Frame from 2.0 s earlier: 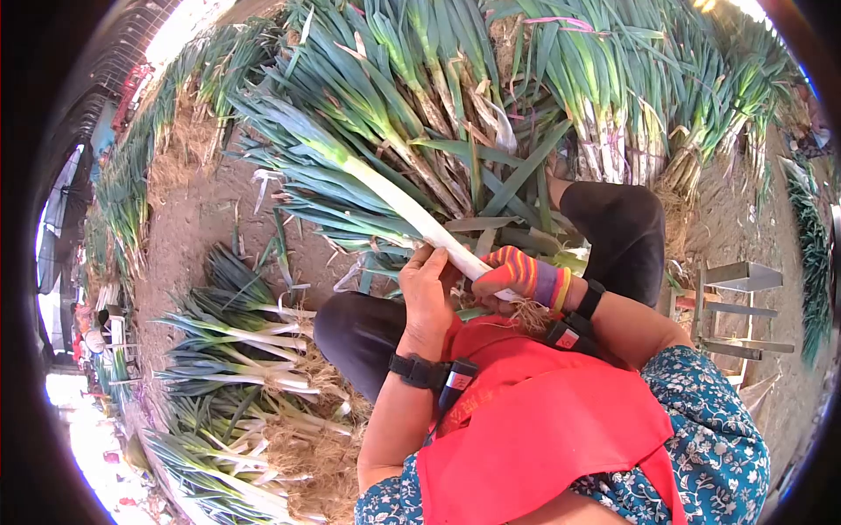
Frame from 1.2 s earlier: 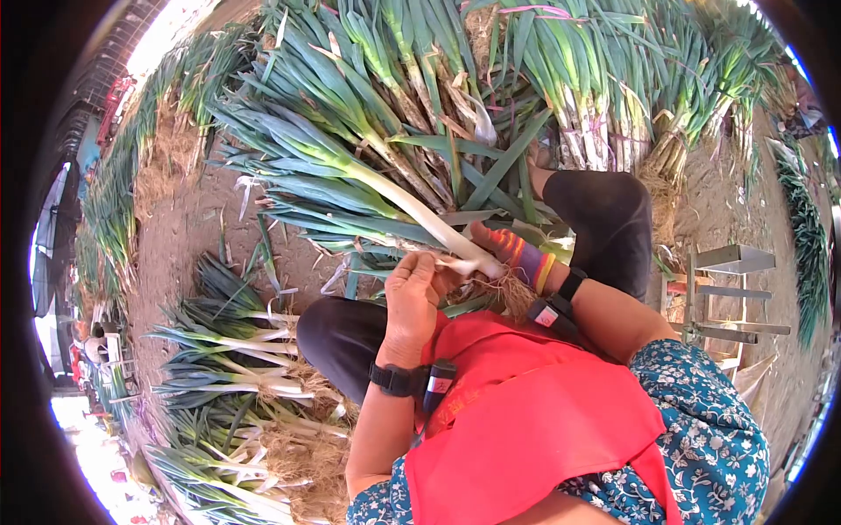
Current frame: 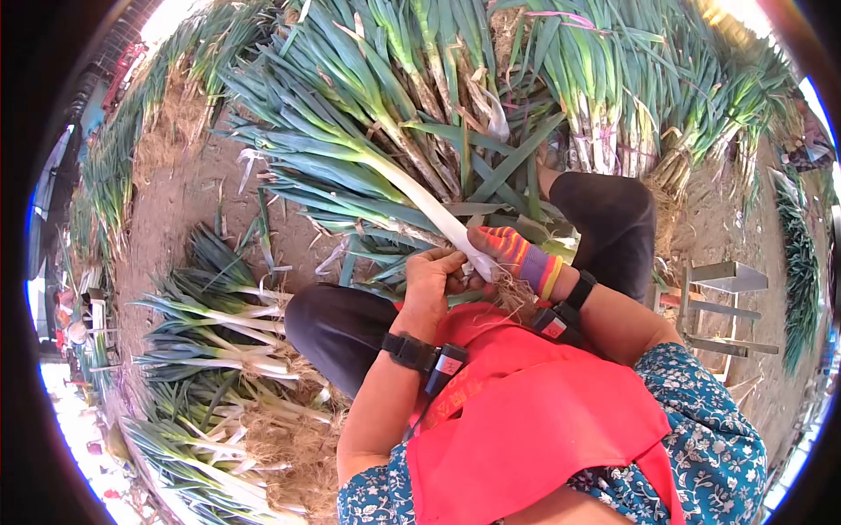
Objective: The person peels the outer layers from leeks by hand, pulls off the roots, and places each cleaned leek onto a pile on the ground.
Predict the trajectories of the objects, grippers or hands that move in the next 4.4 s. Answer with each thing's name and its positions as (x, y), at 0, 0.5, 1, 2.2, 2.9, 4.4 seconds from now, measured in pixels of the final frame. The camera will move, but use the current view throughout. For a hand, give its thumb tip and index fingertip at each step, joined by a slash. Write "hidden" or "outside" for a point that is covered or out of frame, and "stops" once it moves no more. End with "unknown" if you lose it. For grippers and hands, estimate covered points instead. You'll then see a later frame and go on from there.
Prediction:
leek with long white stalk: (401, 181) (300, 189) (149, 321) (188, 332) stops
thick leek with broad leaves: (384, 219) (384, 219) (384, 219) (372, 176) (363, 211) (321, 223)
left hand: (460, 252)/(464, 257) (356, 239)/(359, 230) (183, 365)/(177, 359) (377, 164)/(379, 163) (351, 195)/(341, 182) (290, 204)/(292, 177)
right hand: (473, 232)/(459, 249) (422, 299)/(410, 274) (398, 256)/(388, 243) (451, 233)/(448, 202) (397, 193)/(395, 187) (342, 232)/(327, 188)

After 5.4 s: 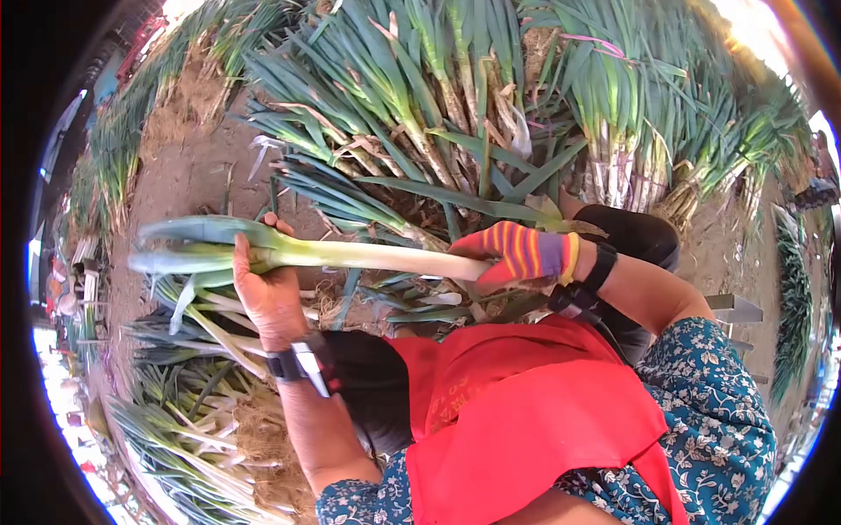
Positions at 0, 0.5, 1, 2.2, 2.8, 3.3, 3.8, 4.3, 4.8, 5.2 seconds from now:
thick leek with broad leaves: (335, 255) (356, 289) (317, 315) (322, 311) (336, 303) (341, 299) (320, 291) (317, 298) (311, 253) (315, 244)
left hand: (239, 234)/(253, 218) (257, 253)/(261, 258) (237, 305)/(237, 306) (241, 311)/(234, 309) (237, 291)/(239, 298) (245, 275)/(246, 284) (233, 306)/(236, 310) (230, 301)/(236, 304) (277, 235)/(269, 235) (302, 235)/(308, 230)
right hand: (479, 290)/(450, 256) (507, 300)/(499, 307) (555, 262)/(558, 263) (589, 242)/(596, 242) (484, 291)/(486, 275) (516, 293)/(518, 284) (532, 299)/(509, 263) (535, 282)/(530, 271) (467, 284)/(466, 252) (473, 295)/(477, 261)

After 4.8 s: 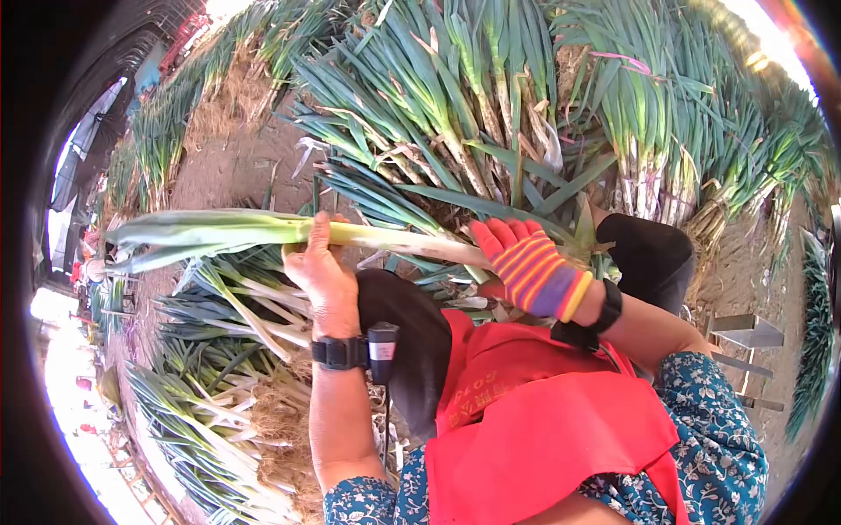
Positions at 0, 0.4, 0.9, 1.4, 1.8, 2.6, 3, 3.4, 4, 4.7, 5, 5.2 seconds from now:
thick leek with broad leaves: (348, 235) (352, 227) (360, 238) (367, 229) (367, 235) (339, 223) (348, 228) (354, 232) (390, 226) (374, 240) (338, 262) (353, 255)
left hand: (319, 215)/(312, 216) (342, 216)/(347, 213) (339, 228)/(343, 220) (371, 221)/(369, 212) (334, 218)/(339, 215) (389, 220)/(381, 206) (371, 222)/(366, 210) (302, 235)/(330, 210) (377, 212)/(373, 193) (337, 220)/(336, 219) (286, 257)/(289, 256) (293, 253)/(298, 252)
right hand: (485, 274)/(484, 243) (491, 287)/(497, 257) (487, 256)/(481, 245) (407, 275)/(421, 265) (519, 299)/(532, 279) (469, 209)/(469, 203) (529, 248)/(539, 201) (558, 291)/(555, 275) (398, 236)/(398, 188) (475, 286)/(453, 232) (624, 255)/(620, 234) (518, 231)/(514, 205)

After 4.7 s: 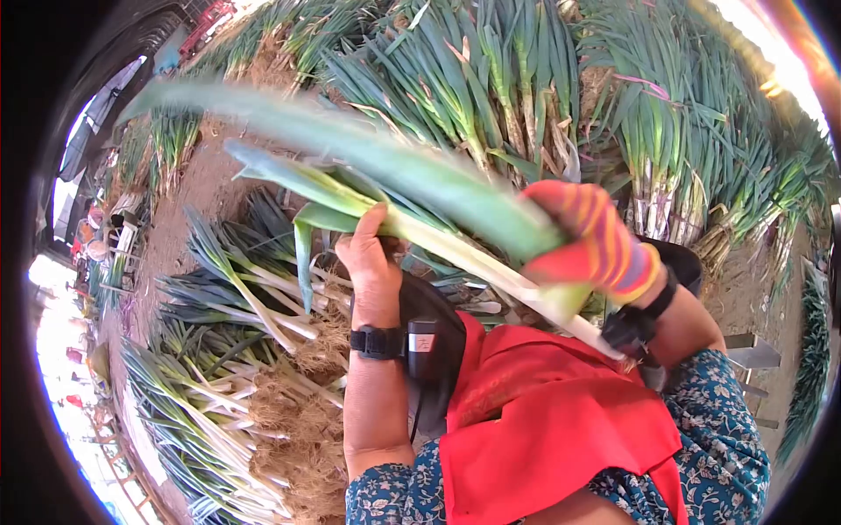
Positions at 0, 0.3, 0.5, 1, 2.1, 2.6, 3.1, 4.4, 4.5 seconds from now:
thick leek with broad leaves: (414, 230) (376, 248) (392, 242) (400, 238) (404, 232) (417, 237) (414, 263) (448, 228) (436, 227)
left hand: (380, 206)/(377, 205) (324, 237)/(325, 237) (331, 234)/(335, 233) (356, 219)/(354, 217) (381, 206)/(382, 214) (371, 205)/(400, 207) (313, 225)/(336, 224) (411, 191)/(413, 204) (401, 192)/(404, 205)
right hand: (527, 272)/(513, 220) (637, 268)/(634, 249) (551, 234)/(548, 209) (491, 273)/(496, 266) (485, 283)/(495, 277) (502, 276)/(503, 272) (579, 279)/(572, 263) (563, 343)/(555, 334) (577, 321)/(575, 310)

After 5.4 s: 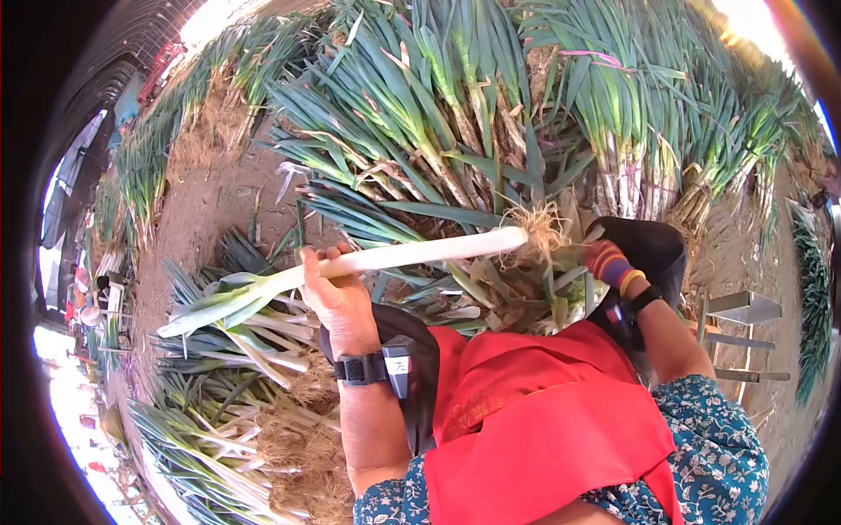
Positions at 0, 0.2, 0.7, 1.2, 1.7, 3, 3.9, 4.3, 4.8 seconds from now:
thick leek with broad leaves: (361, 261) (371, 239) (379, 236) (372, 237) (399, 229) (274, 224) hidden hidden hidden
leek with dirt-streaked stalk: (418, 246) (418, 246) (418, 246) (418, 246) (418, 246) (413, 228) (503, 86) (555, 82) (622, 142)
left hand: (303, 252)/(315, 255) (347, 236)/(346, 234) (358, 232)/(365, 229) (360, 231)/(361, 232) (347, 235)/(353, 235) (358, 219)/(360, 211) (531, 244)/(529, 241) (560, 118)/(536, 105) (604, 163)/(579, 130)
right hand: (590, 258)/(591, 250) (538, 311)/(537, 303) (497, 235)/(489, 208) (507, 241)/(504, 237) (544, 253)/(540, 232) (475, 271)/(477, 259) (557, 191)/(545, 187) (593, 211)/(583, 197) (636, 165)/(621, 137)

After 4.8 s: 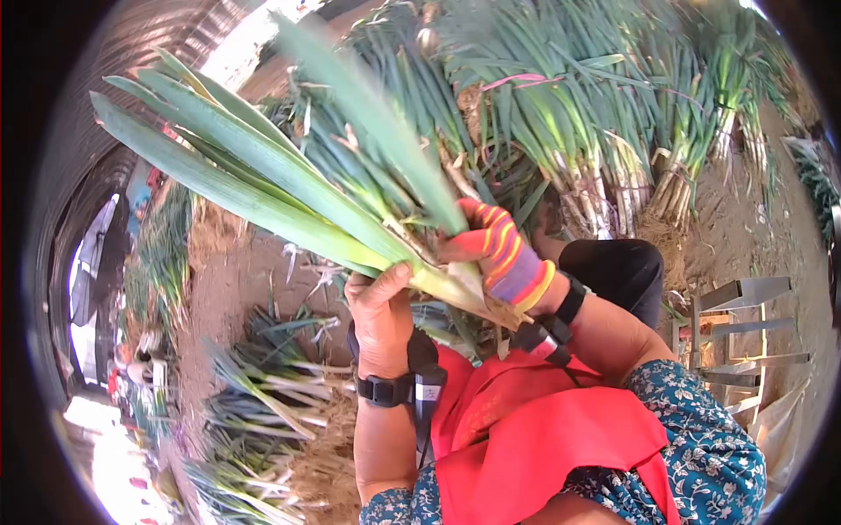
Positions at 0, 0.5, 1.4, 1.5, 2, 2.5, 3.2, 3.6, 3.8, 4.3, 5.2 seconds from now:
leek with dirt-streaked stalk: (388, 260) (262, 327) (321, 241) (326, 237) (330, 239) (369, 212) (331, 292) (340, 318) (343, 324) (280, 362) (314, 337)
left hand: (401, 269)/(390, 239) (229, 332)/(229, 318) (328, 257)/(328, 240) (339, 257)/(339, 239) (330, 243)/(329, 238) (475, 350)/(473, 345) (350, 291)/(352, 271) (351, 314)/(353, 302) (331, 327)/(328, 314) (241, 361)/(245, 350) (339, 329)/(338, 313)
right hand: (448, 250)/(438, 223) (548, 321)/(543, 289) (460, 314)/(462, 297) (463, 309)/(466, 291) (466, 311)/(474, 294) (474, 278)/(486, 249) (422, 306)/(418, 275) (468, 222)/(460, 239) (443, 271)/(445, 263) (540, 298)/(546, 287) (406, 311)/(400, 298)

